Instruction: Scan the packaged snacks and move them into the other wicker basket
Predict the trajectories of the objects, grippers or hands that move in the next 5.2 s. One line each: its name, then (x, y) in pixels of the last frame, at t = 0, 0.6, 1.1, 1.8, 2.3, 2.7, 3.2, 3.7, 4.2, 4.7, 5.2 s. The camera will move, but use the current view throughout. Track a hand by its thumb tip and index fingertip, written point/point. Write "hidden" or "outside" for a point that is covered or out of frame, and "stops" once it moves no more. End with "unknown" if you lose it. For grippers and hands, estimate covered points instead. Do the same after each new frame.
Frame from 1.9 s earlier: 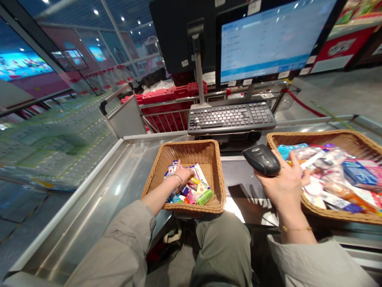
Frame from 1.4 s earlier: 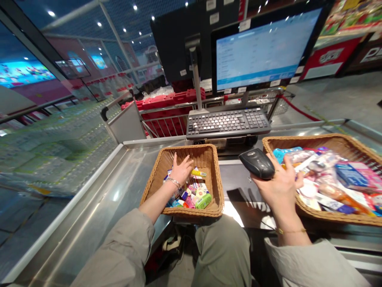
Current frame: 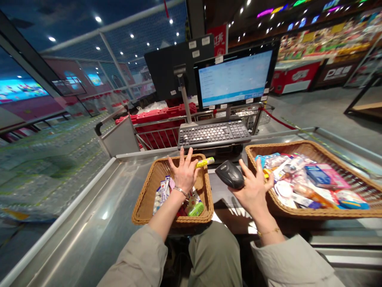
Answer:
black handheld barcode scanner: (230, 175) (230, 175) (230, 175) (263, 172) (317, 174) (340, 175) (347, 179) (320, 174) (277, 169) (247, 167) (237, 171)
yellow snack stick: (205, 163) (206, 161) (207, 161) (227, 156) (257, 155) (269, 154) (275, 149) (272, 153) stops
left hand: (199, 168)/(199, 161) (200, 167)/(200, 161) (201, 166)/(201, 160) (221, 162)/(221, 156) (251, 159)/(252, 153) (265, 156)/(265, 151) (275, 152)/(277, 138) (254, 162)/(253, 145) (218, 170)/(215, 156) (195, 179)/(193, 166) (192, 194)/(196, 186)
right hand: (230, 181)/(232, 180) (230, 182)/(231, 178) (232, 181)/(232, 177) (260, 181)/(265, 173) (306, 181)/(339, 166) (327, 179)/(368, 168) (332, 181)/(365, 171) (307, 180)/(339, 165) (269, 176)/(287, 162) (242, 176)/(250, 164) (235, 179)/(239, 171)

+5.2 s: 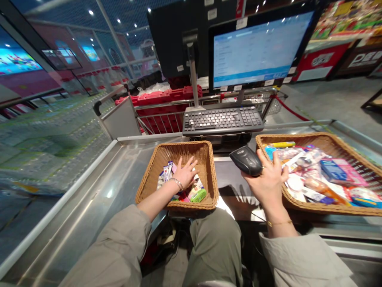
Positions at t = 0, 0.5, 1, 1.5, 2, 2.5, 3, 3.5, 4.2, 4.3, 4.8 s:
black handheld barcode scanner: (246, 160) (247, 161) (248, 162) (249, 162) (248, 164) (248, 164) (245, 163) (241, 166) stops
small white and yellow snack packet: hidden (193, 171) (192, 168) (191, 170) (193, 175) (197, 172) (197, 163) (202, 150) (218, 148) stops
left hand: (195, 180)/(200, 173) (197, 189)/(195, 187) (194, 171)/(191, 173) (187, 172)/(191, 163) (187, 175)/(194, 171) (195, 177)/(191, 173) (191, 165)/(193, 161) (196, 154)/(199, 145) (210, 153)/(215, 142) stops
right hand: (243, 169)/(248, 161) (245, 170)/(249, 163) (246, 171)/(250, 162) (245, 170)/(250, 164) (246, 171)/(250, 168) (246, 172)/(249, 168) (244, 173)/(245, 169) stops

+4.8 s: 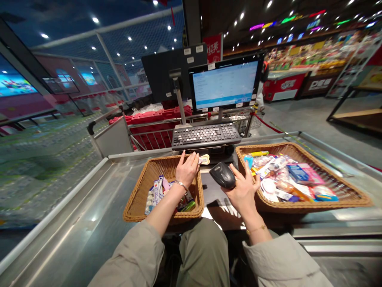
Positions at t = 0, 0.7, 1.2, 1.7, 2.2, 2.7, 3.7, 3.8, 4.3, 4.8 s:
black handheld barcode scanner: (223, 175) (224, 174) (238, 172) (271, 170) (292, 172) (314, 174) (260, 167) (252, 166) (228, 167) (227, 170)
small white and yellow snack packet: (204, 159) (206, 158) (215, 158) (237, 155) (254, 155) (263, 153) stops
left hand: (198, 163)/(201, 154) (200, 162)/(202, 153) (209, 161)/(211, 152) (233, 158)/(235, 149) (249, 157)/(252, 150) (258, 154)/(261, 146) (203, 172)/(204, 160) (196, 174)/(197, 163) (181, 188)/(184, 180) (175, 197)/(175, 197)
right hand: (224, 182)/(225, 177) (227, 181)/(227, 178) (238, 180)/(240, 177) (266, 175)/(280, 164) unknown

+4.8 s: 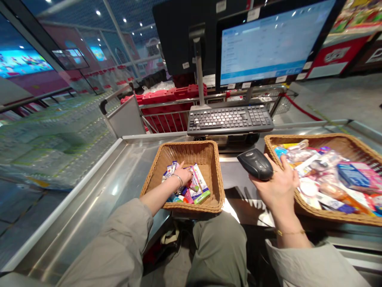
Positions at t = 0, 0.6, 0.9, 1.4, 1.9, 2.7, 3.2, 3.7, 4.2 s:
black handheld barcode scanner: (255, 163) (259, 165) (257, 165) (254, 165) (251, 166) (248, 168) (249, 168) (250, 168) (257, 169)
pink and green snack stick: (194, 184) (202, 175) (202, 178) (203, 161) (203, 151) (221, 147) (223, 147) (224, 146) (228, 146)
left hand: (188, 183)/(188, 183) (198, 179)/(195, 176) (195, 177)/(192, 177) (192, 163)/(197, 159) (189, 158)/(197, 151) (207, 155)/(214, 146) (208, 154)/(216, 146) (210, 153)/(217, 146) (213, 154)/(220, 146)
right hand: (252, 171)/(258, 160) (255, 172)/(260, 162) (254, 172)/(260, 163) (253, 174)/(257, 163) (251, 175)/(253, 164) (249, 175)/(249, 166) (251, 176)/(250, 169) (251, 176)/(251, 169) (258, 177)/(258, 170)

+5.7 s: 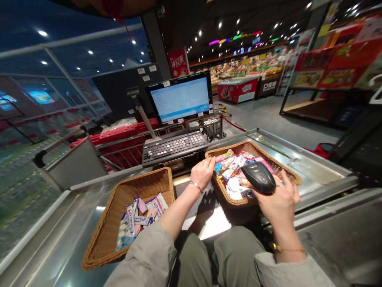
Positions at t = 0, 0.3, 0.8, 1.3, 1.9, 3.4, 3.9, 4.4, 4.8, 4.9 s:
black handheld barcode scanner: (258, 177) (263, 177) (262, 177) (246, 175) (210, 175) (192, 185) stops
light green snack packet: (161, 229) (161, 229) (161, 229) (161, 229) (161, 229) hidden (159, 215) stops
left hand: (211, 165)/(215, 159) (217, 160)/(221, 154) (221, 168)/(221, 154) (197, 180)/(198, 166) (163, 192)/(164, 179) (175, 230)/(174, 220) (163, 205)/(161, 205) (156, 212)/(164, 205) unknown
right hand: (250, 182)/(261, 174) (254, 181)/(265, 174) (254, 182)/(265, 175) (241, 182)/(248, 172) (207, 185)/(211, 174) (193, 194)/(193, 185) stops

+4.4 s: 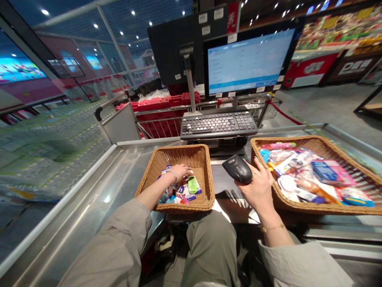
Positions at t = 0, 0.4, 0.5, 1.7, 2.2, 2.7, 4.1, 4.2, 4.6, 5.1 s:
black handheld barcode scanner: (238, 168) (238, 169) (238, 169) (231, 171) (229, 172) (228, 173) (256, 168) (262, 168) (300, 166) (338, 174)
light green snack packet: (192, 185) (191, 186) (191, 187) (199, 159) (202, 157) (204, 158) (216, 158) (222, 157) (250, 150) (281, 147)
right hand: (237, 178)/(238, 167) (238, 178)/(238, 167) (238, 178)/(238, 168) (233, 179)/(232, 171) (231, 181)/(229, 172) (230, 181)/(228, 173) (254, 176)/(257, 170) (259, 175)/(263, 168) (290, 171)/(300, 168) (322, 176)/(334, 177)

